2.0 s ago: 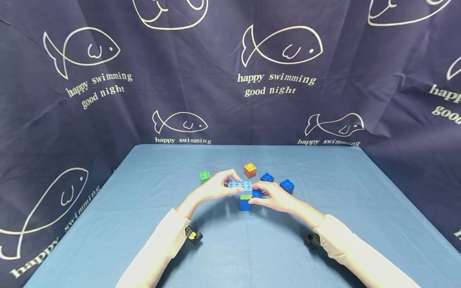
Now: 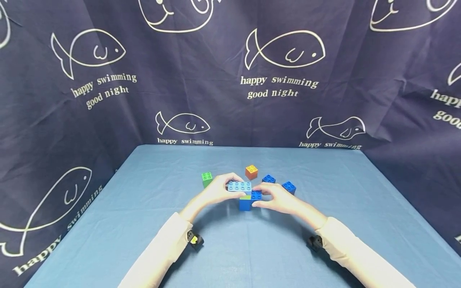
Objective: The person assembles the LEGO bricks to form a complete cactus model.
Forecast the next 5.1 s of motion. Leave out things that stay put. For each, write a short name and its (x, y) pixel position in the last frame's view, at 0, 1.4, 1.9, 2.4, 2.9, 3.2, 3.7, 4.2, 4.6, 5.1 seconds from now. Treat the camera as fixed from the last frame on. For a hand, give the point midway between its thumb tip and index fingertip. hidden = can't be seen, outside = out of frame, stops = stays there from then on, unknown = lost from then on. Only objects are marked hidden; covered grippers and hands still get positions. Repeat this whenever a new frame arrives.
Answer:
lime green 2x2 plate: hidden (285, 201) (286, 203) (283, 204) (279, 204) (279, 205) (280, 205) (280, 201) (278, 197) (273, 190)
right hand: (256, 198) (282, 202) (287, 203) (286, 204) (281, 205) (282, 206) (282, 207) (283, 203) (280, 198) (276, 192)

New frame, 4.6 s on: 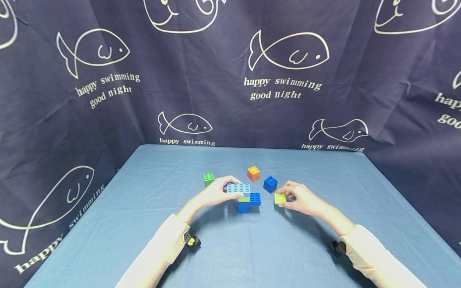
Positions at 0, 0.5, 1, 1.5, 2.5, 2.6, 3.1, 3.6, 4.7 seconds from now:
lime green 2x2 plate: (280, 198) (276, 191) (269, 189) (262, 193) stops
right hand: (283, 200) (279, 193) (273, 191) (265, 195) stops

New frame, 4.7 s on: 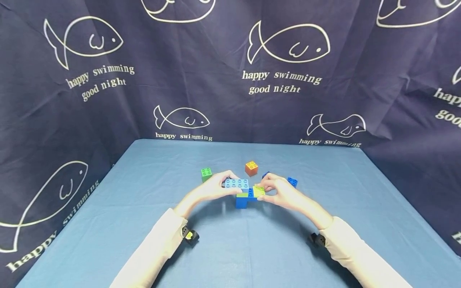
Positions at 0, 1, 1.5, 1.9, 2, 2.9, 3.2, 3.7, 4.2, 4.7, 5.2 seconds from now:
dark blue 2x2 brick: (292, 182) (292, 182) (292, 182) (292, 182) (292, 182) (290, 185) (289, 185) (286, 180) (282, 181) (277, 181) (274, 181)
right hand: (262, 194) (269, 183) (279, 178) (287, 179) (289, 179) (294, 186) (293, 184) (292, 180) (286, 180) (281, 180) (277, 181)

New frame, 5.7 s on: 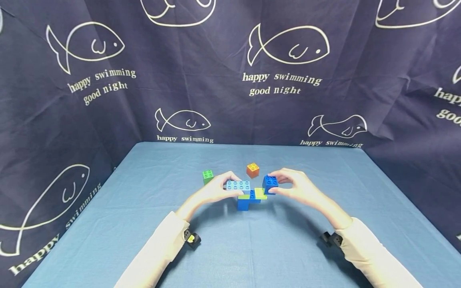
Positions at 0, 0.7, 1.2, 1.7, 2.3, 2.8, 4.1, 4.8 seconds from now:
right hand: (273, 184) (272, 188) (271, 188) (271, 188) (271, 188) (270, 187) (282, 178) (277, 175)

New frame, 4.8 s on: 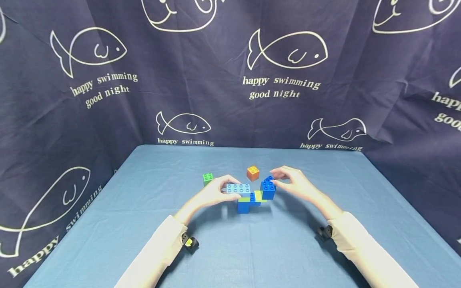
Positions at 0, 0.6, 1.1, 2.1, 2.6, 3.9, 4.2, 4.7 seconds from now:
dark blue 2x2 brick: (269, 179) (269, 179) (269, 179) (271, 180) (271, 180) (276, 169) (274, 168) (268, 169)
right hand: (277, 178) (272, 177) (274, 178) (276, 181) (277, 182) (281, 167) (280, 167) (273, 168)

